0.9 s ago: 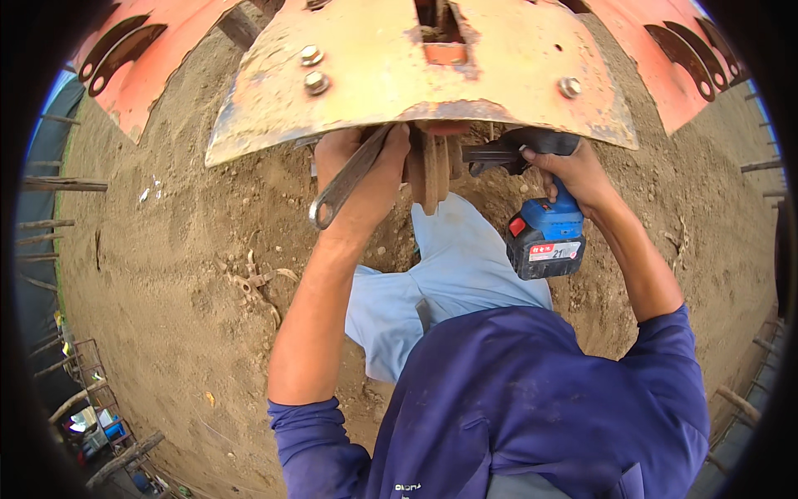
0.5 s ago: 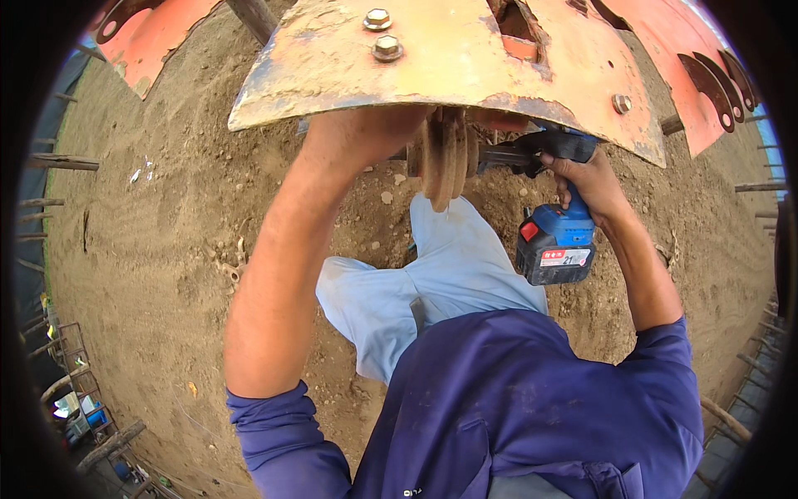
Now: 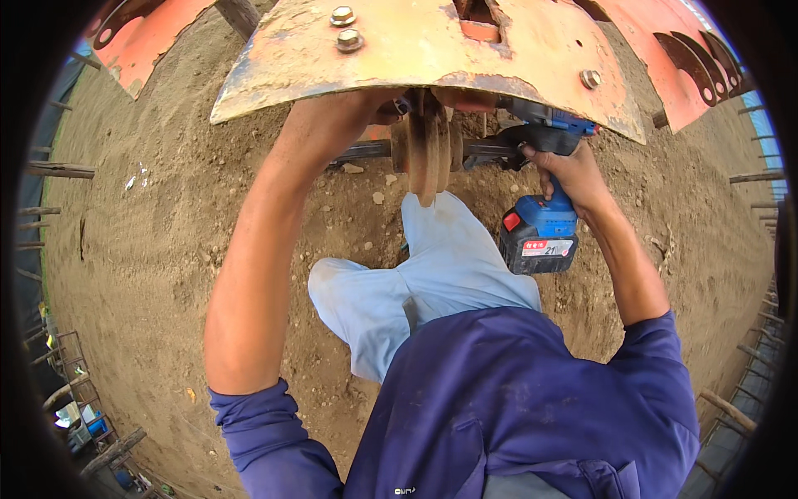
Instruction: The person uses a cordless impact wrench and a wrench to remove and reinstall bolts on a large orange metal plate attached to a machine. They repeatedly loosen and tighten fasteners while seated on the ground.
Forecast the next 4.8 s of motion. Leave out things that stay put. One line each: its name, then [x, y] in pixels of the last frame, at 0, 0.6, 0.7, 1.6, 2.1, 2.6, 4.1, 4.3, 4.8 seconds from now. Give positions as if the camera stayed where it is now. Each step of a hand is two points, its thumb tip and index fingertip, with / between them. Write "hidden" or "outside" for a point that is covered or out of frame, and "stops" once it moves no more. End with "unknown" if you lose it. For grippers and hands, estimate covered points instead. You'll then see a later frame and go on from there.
blue and black cordless impact wrench: [550, 187] [547, 187] [548, 185] [545, 189] [551, 179] [563, 168] [577, 181] [577, 183] [572, 178]
steel combination wrench: [371, 122] [383, 100] [386, 99] hidden hidden outside outside outside outside
left hand: [401, 78]/[400, 83] [403, 93]/[392, 84] [405, 91]/[391, 85] [398, 101]/[403, 86] [389, 50]/[402, 30] [473, 16]/[471, 11] [493, 66]/[509, 23] [490, 62]/[506, 26] [456, 46]/[469, 22]
right hand: [525, 152]/[535, 157] [526, 152]/[529, 153] [525, 152]/[530, 154] [524, 156]/[527, 156] [529, 152]/[533, 153] [547, 146]/[553, 150] [568, 150]/[573, 153] [566, 150]/[571, 152] [561, 150]/[566, 152]

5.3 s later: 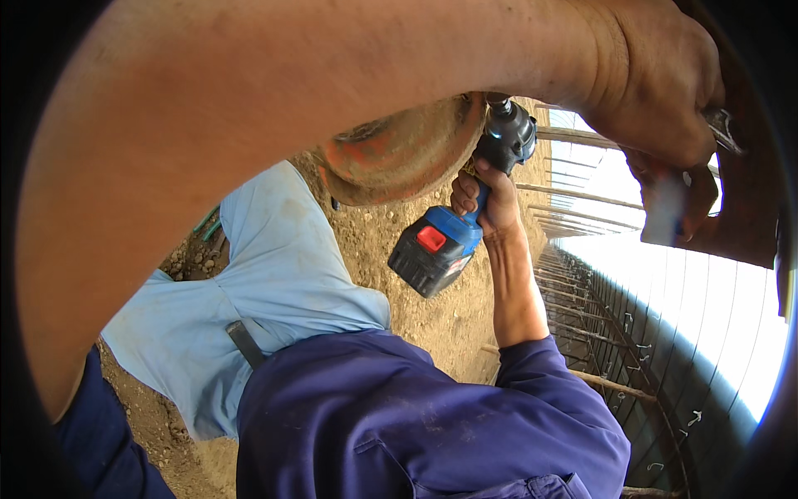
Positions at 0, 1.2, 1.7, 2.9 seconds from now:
steel combination wrench: [717, 125] [716, 133] [718, 135] [718, 142]
left hand: [711, 175]/[668, 116] [700, 164]/[658, 127] [696, 160]/[653, 127] [707, 186]/[654, 142]

